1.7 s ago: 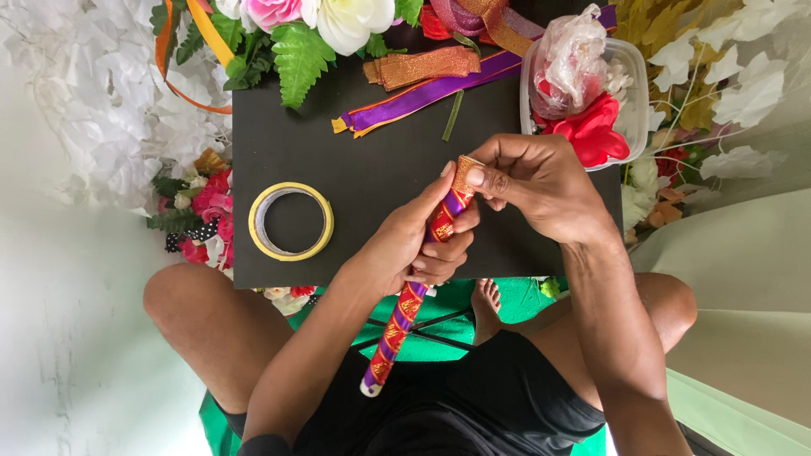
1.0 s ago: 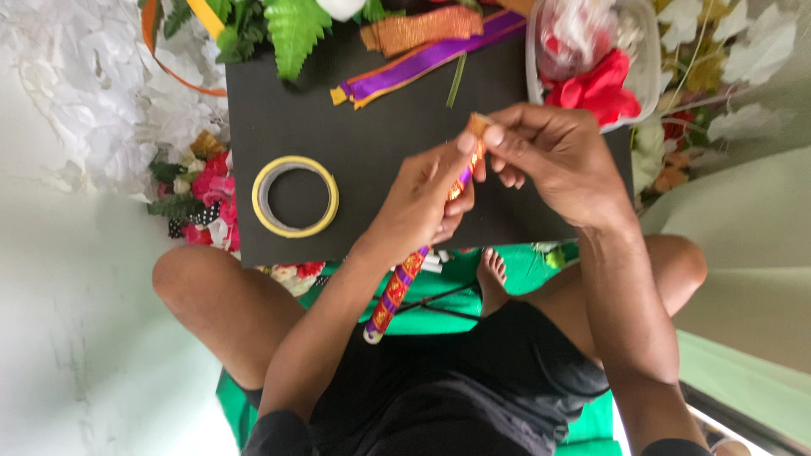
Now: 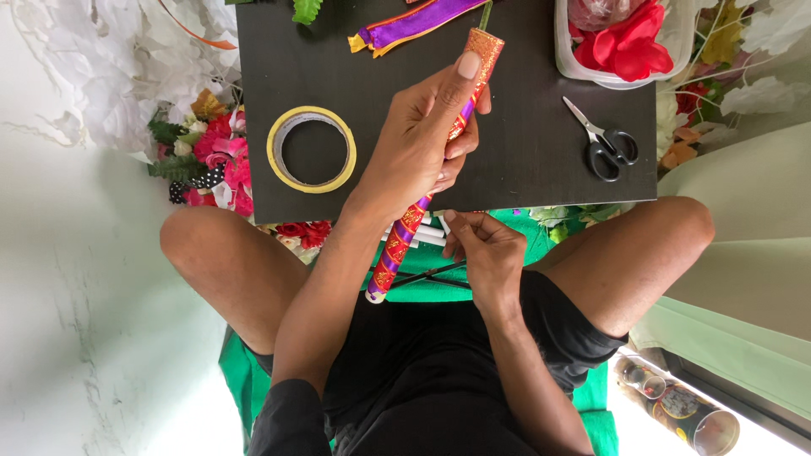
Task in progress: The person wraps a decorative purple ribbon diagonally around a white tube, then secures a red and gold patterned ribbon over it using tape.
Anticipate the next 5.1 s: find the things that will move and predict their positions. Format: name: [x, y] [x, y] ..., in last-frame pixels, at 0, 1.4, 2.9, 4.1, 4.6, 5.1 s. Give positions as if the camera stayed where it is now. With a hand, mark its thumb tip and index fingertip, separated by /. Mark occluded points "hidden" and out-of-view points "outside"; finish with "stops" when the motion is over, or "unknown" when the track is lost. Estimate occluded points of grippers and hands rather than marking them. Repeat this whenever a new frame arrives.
tube wrapped in purple and red-gold ribbon: [431, 167] [464, 184] [476, 182] [468, 192] [411, 128] [455, 193]
left hand: [470, 59]/[477, 119] [527, 81]/[529, 127] [542, 82]/[543, 134] [503, 68]/[524, 125] [320, 40]/[374, 51] [415, 57]/[495, 114]
right hand: [448, 210]/[443, 221] [534, 92]/[534, 97] [539, 98]/[542, 108] [566, 106]/[514, 108] [482, 228]/[476, 201] [625, 178]/[592, 177]

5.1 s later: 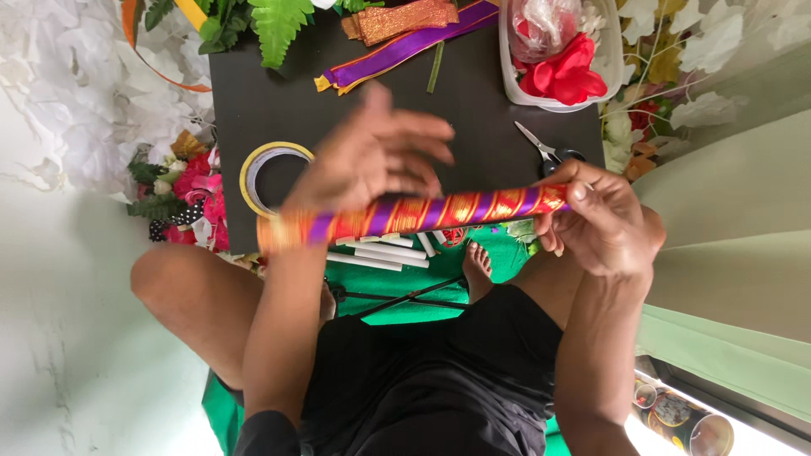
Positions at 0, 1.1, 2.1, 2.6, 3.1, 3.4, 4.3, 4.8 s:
tube wrapped in purple and red-gold ribbon: [421, 215] [322, 188] [374, 186] [386, 191] [367, 204] [386, 203] [365, 192] [359, 201]
short copper glitter ribbon strip: hidden [377, 27] [459, 136] [468, 122] [468, 119] [453, 140] [458, 142] [455, 147]
left hand: [369, 96]/[447, 141] [308, 79]/[346, 132] [398, 99]/[411, 155] [426, 120]/[432, 164] [393, 109]/[421, 159] [413, 115]/[435, 161] [440, 142]/[446, 139] [440, 150]/[445, 136]
right hand: [570, 193]/[544, 193] [392, 41]/[386, 19] [457, 95]/[471, 104] [467, 105]/[483, 99] [468, 108]/[472, 95] [448, 135]/[449, 95] [450, 130]/[447, 118] [445, 139]/[441, 125]

